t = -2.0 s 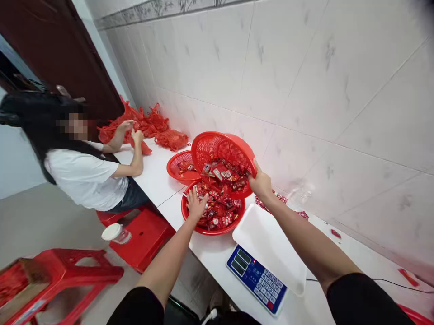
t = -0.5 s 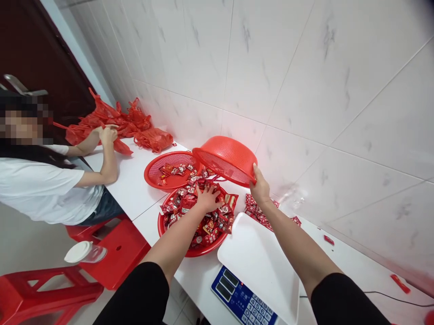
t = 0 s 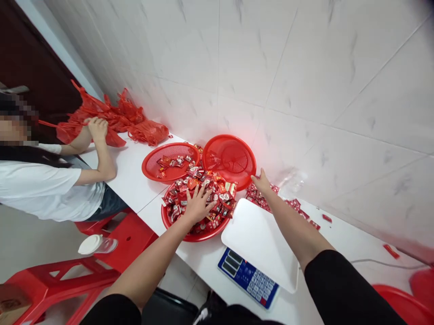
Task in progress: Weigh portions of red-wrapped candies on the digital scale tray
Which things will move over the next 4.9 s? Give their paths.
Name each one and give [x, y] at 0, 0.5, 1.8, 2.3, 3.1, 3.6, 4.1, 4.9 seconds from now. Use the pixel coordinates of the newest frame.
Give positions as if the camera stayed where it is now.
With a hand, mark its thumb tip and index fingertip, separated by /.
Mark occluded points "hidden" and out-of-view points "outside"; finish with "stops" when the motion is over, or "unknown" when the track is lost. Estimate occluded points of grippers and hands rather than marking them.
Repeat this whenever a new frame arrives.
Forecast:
red and yellow candy packet: hidden hidden [253, 220] [253, 220] [252, 226] [266, 246] [267, 244] [268, 238]
small orange-red candy packet: hidden hidden hidden hidden hidden hidden [251, 231] [253, 245]
left hand: [215, 201]/[213, 190] [207, 222]/[210, 208] [237, 266]/[248, 268] unknown
right hand: [251, 174]/[260, 166] [313, 297]/[319, 284] [278, 288]/[280, 276] [265, 264]/[265, 253] [247, 239]/[248, 226] [267, 262]/[267, 248] [279, 279]/[279, 265] [256, 253]/[260, 242]

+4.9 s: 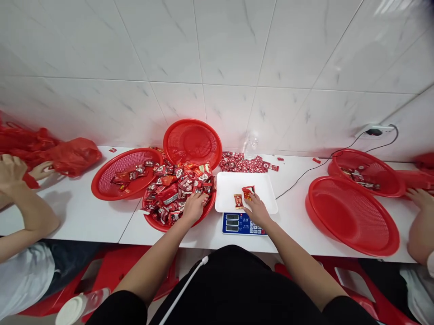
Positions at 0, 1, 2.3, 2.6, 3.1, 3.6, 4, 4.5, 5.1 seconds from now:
dark red candy packet: hidden hidden [259, 188] [259, 188] [259, 188] [259, 188] [259, 188] [260, 186] [246, 178]
long red candy packet: hidden hidden hidden hidden hidden [199, 185] [229, 206] [242, 199] [242, 199]
left hand: [203, 202]/[209, 197] [205, 197]/[209, 191] [207, 195]/[209, 186] [207, 196]/[209, 186] [199, 192]/[203, 191] [202, 191]/[203, 185] [221, 212]/[228, 207] [211, 199]/[209, 189] [206, 200]/[207, 194]
right hand: [245, 207]/[245, 200] [254, 209]/[253, 200] [244, 202]/[243, 192] [234, 204]/[232, 192] [238, 203]/[237, 194] [232, 204]/[231, 195] [229, 205]/[228, 199] [254, 198]/[259, 186] [230, 201]/[231, 189]

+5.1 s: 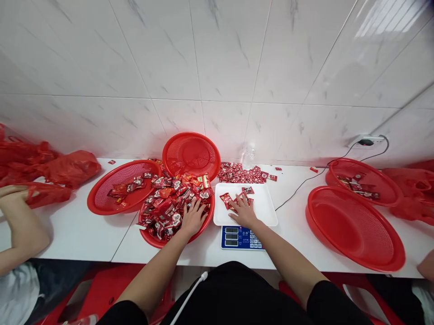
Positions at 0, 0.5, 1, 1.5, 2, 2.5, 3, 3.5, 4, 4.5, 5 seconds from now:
red and yellow candy packet: [248, 202] [248, 202] [248, 202] [248, 202] [248, 202] [248, 202] [246, 197] [288, 215] [345, 238] stops
red and white candy packet: [226, 200] [226, 200] [226, 200] [226, 200] [226, 200] [226, 200] [226, 200] [226, 200] [226, 200] [224, 199] [241, 200]
dark red candy packet: [248, 190] [248, 190] [248, 190] [248, 190] [248, 190] [248, 190] [248, 190] [248, 190] [248, 190] [245, 194] [243, 199]
long red candy packet: [242, 211] [242, 211] [242, 211] [242, 211] [242, 211] [242, 211] [244, 207] [277, 211] [319, 215] stops
red and white candy packet: hidden hidden hidden [218, 200] [227, 204] [227, 204] [227, 204] [227, 204] [227, 204] [224, 207] [239, 203]
left hand: [206, 213]/[206, 206] [204, 215]/[207, 209] [206, 200]/[204, 193] [221, 203]/[219, 200] [222, 216]/[222, 205] [231, 225]/[230, 222] [238, 227]/[236, 226] [228, 217]/[228, 215] [221, 216]/[222, 213] [210, 218]/[211, 215] [213, 200]/[215, 195]
right hand: [230, 214]/[231, 201] [238, 201]/[241, 192] [249, 207]/[250, 200] [260, 221]/[260, 214] [248, 222]/[250, 210] [246, 217]/[243, 202] [247, 205]/[242, 200] unknown

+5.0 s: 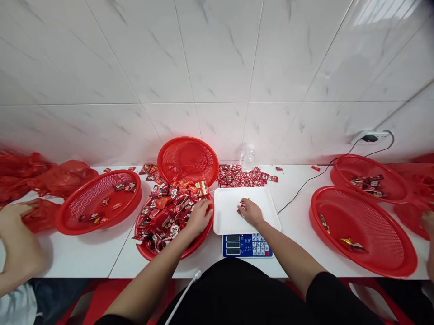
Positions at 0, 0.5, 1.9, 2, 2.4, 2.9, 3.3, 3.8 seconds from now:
red and white candy packet: [242, 207] [328, 217] hidden hidden hidden hidden hidden hidden
dark red candy packet: [243, 204] [329, 215] hidden hidden hidden hidden hidden hidden
red and white candy packet: [240, 210] [324, 219] hidden hidden hidden hidden hidden hidden
red candy packet: hidden hidden hidden hidden hidden [238, 208] [256, 208] [256, 208]
left hand: [211, 210]/[214, 203] [210, 192]/[208, 185] [207, 223]/[208, 205] [203, 227]/[205, 208] [197, 210]/[199, 204] [237, 207]/[235, 200] [232, 216]/[230, 197] [229, 223]/[233, 205]
right hand: [241, 206]/[242, 203] [328, 206]/[340, 202] [251, 225]/[252, 214] [251, 224]/[251, 214] [251, 223]/[251, 212] [252, 221]/[252, 209] [256, 221]/[256, 209] [260, 215]/[256, 207]

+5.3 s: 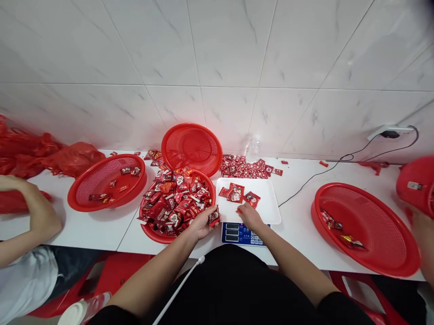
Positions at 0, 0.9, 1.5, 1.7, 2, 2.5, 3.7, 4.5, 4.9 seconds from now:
small orange-red candy packet: [239, 210] [249, 208] hidden hidden hidden hidden hidden hidden hidden
square red candy packet: [236, 192] [236, 192] [236, 192] [236, 192] [238, 190] [239, 193] [234, 206] [270, 205] [349, 231]
dark red candy packet: [214, 217] [246, 213] [251, 212] [261, 218] [279, 223] [266, 206] hidden [305, 227] [327, 244]
left hand: [217, 206]/[218, 210] [244, 198]/[248, 195] [247, 215]/[250, 212] [258, 225]/[257, 207] [250, 210]/[246, 189] [240, 196]/[242, 193] [239, 198]/[241, 199] [277, 201]/[277, 199] [360, 186]/[352, 190]
right hand: [240, 213]/[238, 210] [252, 204]/[247, 207] [252, 208]/[246, 207] [259, 210]/[258, 208] [275, 213]/[274, 212] [259, 207]/[259, 196] [240, 188]/[241, 189] [305, 214]/[303, 217] [329, 231]/[324, 232]

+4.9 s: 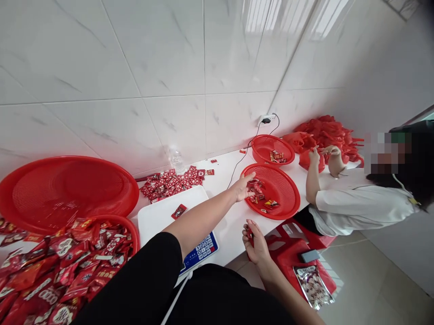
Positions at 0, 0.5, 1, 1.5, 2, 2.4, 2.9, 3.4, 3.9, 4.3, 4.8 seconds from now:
dark red candy packet: [250, 235] [209, 227] [185, 222] [153, 249] hidden hidden hidden hidden hidden hidden hidden
small red candy packet: hidden hidden hidden hidden hidden hidden hidden hidden [119, 259] [137, 249] [165, 234]
left hand: [254, 175]/[254, 178] [184, 230]/[189, 215] [171, 242]/[172, 235] [158, 244]/[160, 237] [119, 273]/[121, 260] [130, 273]/[133, 254] [126, 266]/[127, 251] [126, 263]/[124, 249] [125, 262]/[122, 249] [146, 257]/[146, 243] [169, 250]/[172, 232]
right hand: [248, 222]/[248, 223] [204, 228]/[205, 221] [185, 232]/[181, 220] [154, 267]/[155, 227] [176, 240]/[178, 223] [184, 240]/[184, 226] [195, 230]/[196, 218] [196, 229]/[196, 217] [195, 230]/[195, 218] [189, 231]/[189, 220] [183, 235]/[182, 223]

